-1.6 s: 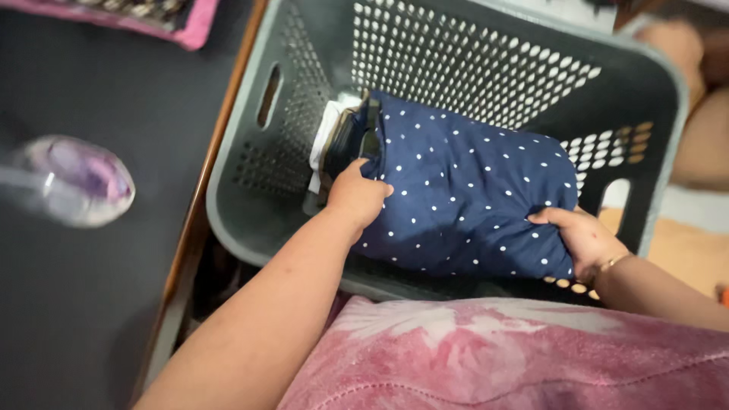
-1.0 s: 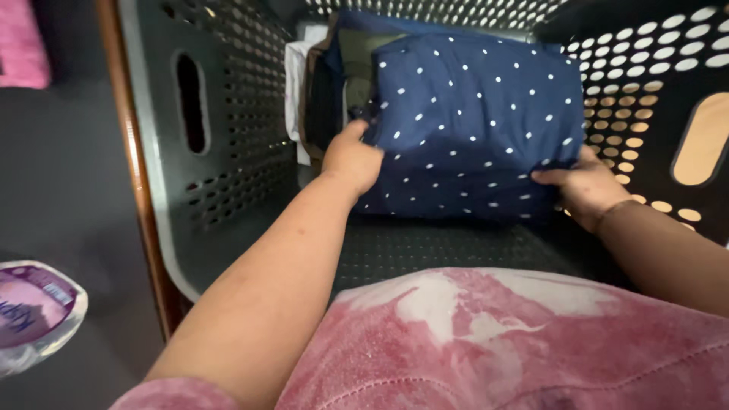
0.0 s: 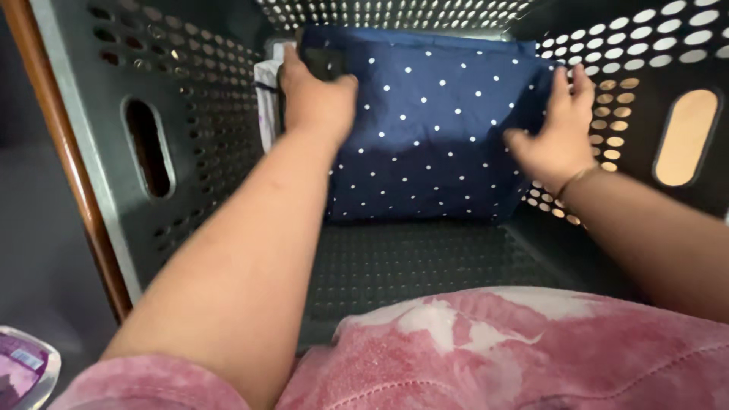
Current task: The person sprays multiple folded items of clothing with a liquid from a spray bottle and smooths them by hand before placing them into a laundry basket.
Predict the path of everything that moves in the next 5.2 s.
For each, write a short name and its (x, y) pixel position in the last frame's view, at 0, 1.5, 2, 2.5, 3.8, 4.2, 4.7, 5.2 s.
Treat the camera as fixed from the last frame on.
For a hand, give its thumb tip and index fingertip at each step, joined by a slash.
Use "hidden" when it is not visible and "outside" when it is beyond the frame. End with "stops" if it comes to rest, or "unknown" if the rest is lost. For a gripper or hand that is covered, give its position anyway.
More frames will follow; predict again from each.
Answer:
navy polka-dot garment: (433, 130) (383, 118) stops
left hand: (347, 76)/(283, 40) (88, 278)/outside outside outside outside unknown
right hand: (510, 133)/(563, 68) (438, 33)/(417, 22) unknown

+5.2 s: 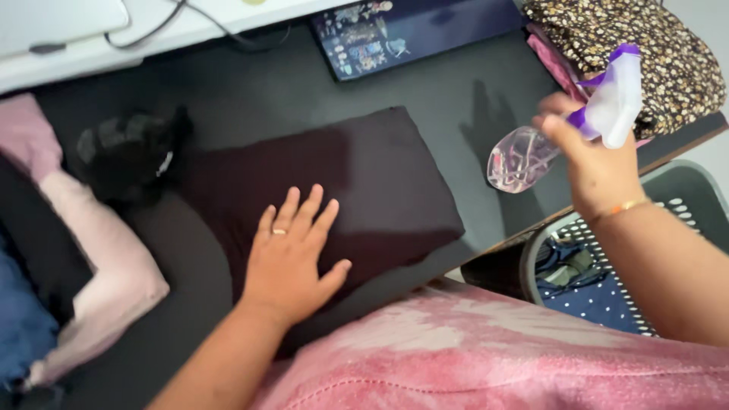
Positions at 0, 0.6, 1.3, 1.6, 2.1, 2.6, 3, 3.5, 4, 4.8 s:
folded black garment: (336, 205) (336, 205) (336, 205) (336, 205) (336, 205) (283, 202) (275, 225) stops
clear spray bottle with purple and white nozzle: (552, 137) (464, 294) (522, 259) (512, 163) (491, 120) (484, 152) stops
left hand: (345, 265)/(331, 203) (210, 265)/(177, 248) (289, 254)/(265, 212) (390, 233)/(375, 175) (358, 279)/(333, 223) (249, 293)/(253, 286) (278, 312)/(258, 274) (282, 267)/(247, 172) (294, 238)/(246, 163) (311, 231)/(267, 167)
right hand: (546, 135)/(583, 88) (449, 276)/(390, 223) (525, 228)/(498, 176) (495, 141)/(524, 95) (472, 148)/(530, 94) (374, 270)/(370, 214) (285, 235)/(284, 177) (317, 225)/(327, 159) (295, 194)/(290, 145) (315, 233)/(313, 162)

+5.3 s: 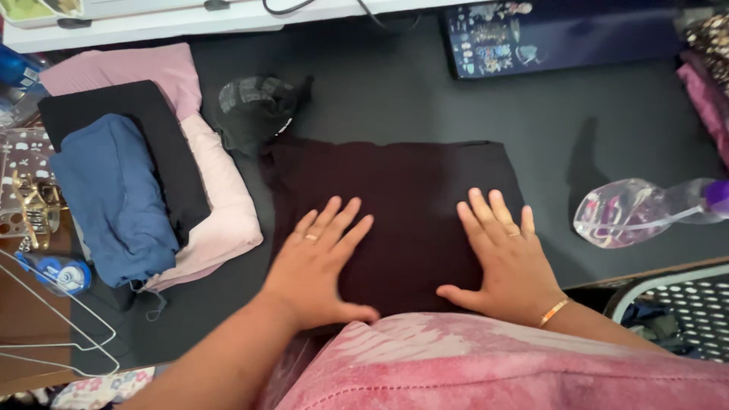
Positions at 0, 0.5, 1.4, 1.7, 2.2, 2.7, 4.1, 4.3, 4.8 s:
folded black garment: (401, 225) (401, 225) (401, 225) (401, 225) (421, 235) (453, 234) outside outside outside
left hand: (374, 316)/(367, 215) (378, 270)/(350, 197) (415, 253)/(383, 185) (406, 284)/(387, 205) (389, 311)/(388, 229) (419, 323)/(414, 314) outside outside outside/(721, 369)
right hand: (443, 290)/(463, 203) (466, 256)/(487, 186) (431, 250)/(446, 185) (451, 263)/(471, 194) (516, 230)/(571, 177) (549, 233)/(527, 216) outside outside outside

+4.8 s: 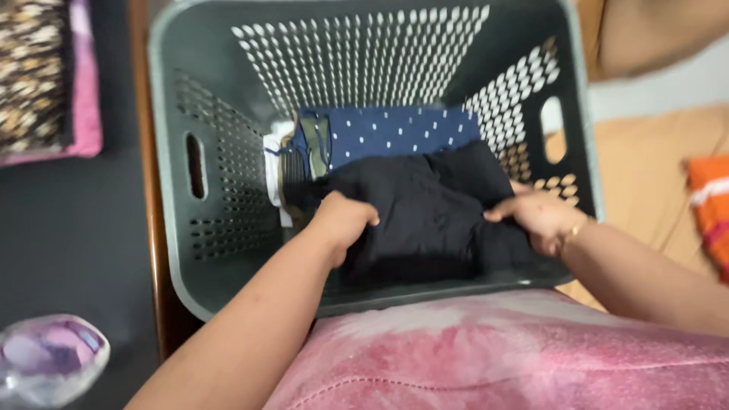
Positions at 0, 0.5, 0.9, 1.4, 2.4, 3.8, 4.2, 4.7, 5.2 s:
folded black garment: (421, 216) (452, 161) (425, 164) (394, 168) stops
folded floral garment: (30, 74) hidden hidden hidden hidden outside outside outside outside
left hand: (372, 218)/(361, 211) (407, 183)/(392, 161) (404, 211)/(373, 199) (346, 175)/(337, 156) outside outside outside outside outside
right hand: (487, 217)/(473, 192) (511, 182)/(516, 157) (495, 199)/(516, 169) (492, 202)/(495, 195) (428, 121)/(395, 140) (406, 250)/(342, 249) (142, 329)/(63, 332) (119, 321)/(83, 271) (126, 295)/(123, 265)

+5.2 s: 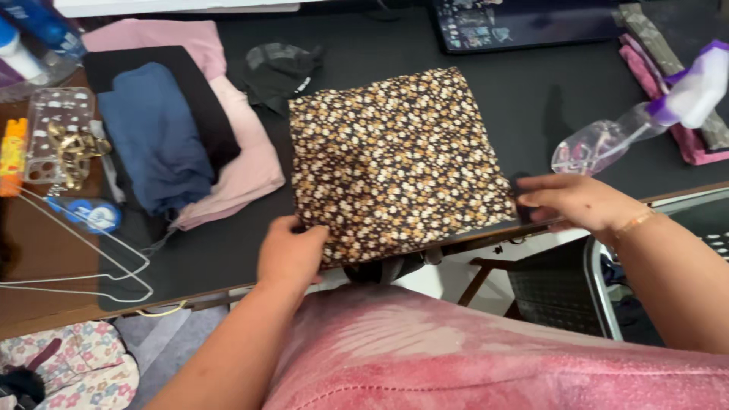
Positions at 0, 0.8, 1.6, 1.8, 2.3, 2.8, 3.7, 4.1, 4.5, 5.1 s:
folded floral garment: (396, 165) (386, 154) stops
clear spray bottle with purple and white nozzle: (624, 130) (572, 159) (537, 248) (560, 258) (611, 185) (568, 131) stops
left hand: (324, 229)/(306, 221) (328, 227)/(308, 181) (331, 230)/(285, 176) (330, 231)/(288, 179) (333, 223)/(294, 174) (372, 221)/(349, 185) (388, 205)/(348, 138) (389, 188)/(357, 123) (399, 207)/(363, 134) (411, 217)/(393, 160)
right hand: (528, 198)/(521, 188) (565, 158)/(576, 113) (519, 260)/(493, 205) (544, 271)/(514, 219) (597, 171)/(615, 134) (602, 126)/(669, 119) (407, 187)/(410, 131) (443, 148)/(443, 113) (399, 174)/(408, 119) (410, 198)/(405, 147)

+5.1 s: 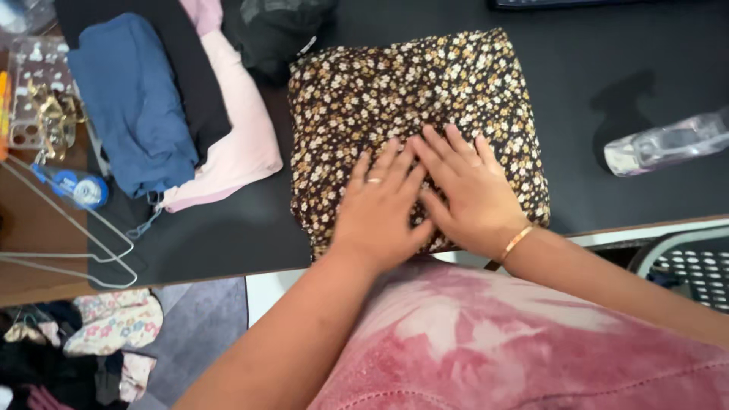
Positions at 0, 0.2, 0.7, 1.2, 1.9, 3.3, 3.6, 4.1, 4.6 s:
folded floral garment: (416, 139) (416, 139) (438, 159) (592, 234) outside outside outside outside outside
left hand: (434, 210)/(418, 142) (392, 232)/(378, 163) (360, 261)/(336, 208) (361, 201)/(375, 226) (718, 218)/outside (722, 322)/(679, 315) (650, 320)/(636, 309) outside outside
right hand: (434, 187)/(434, 126) (458, 195)/(476, 128) (528, 143)/(514, 150) (672, 219)/(610, 183) outside outside outside outside outside

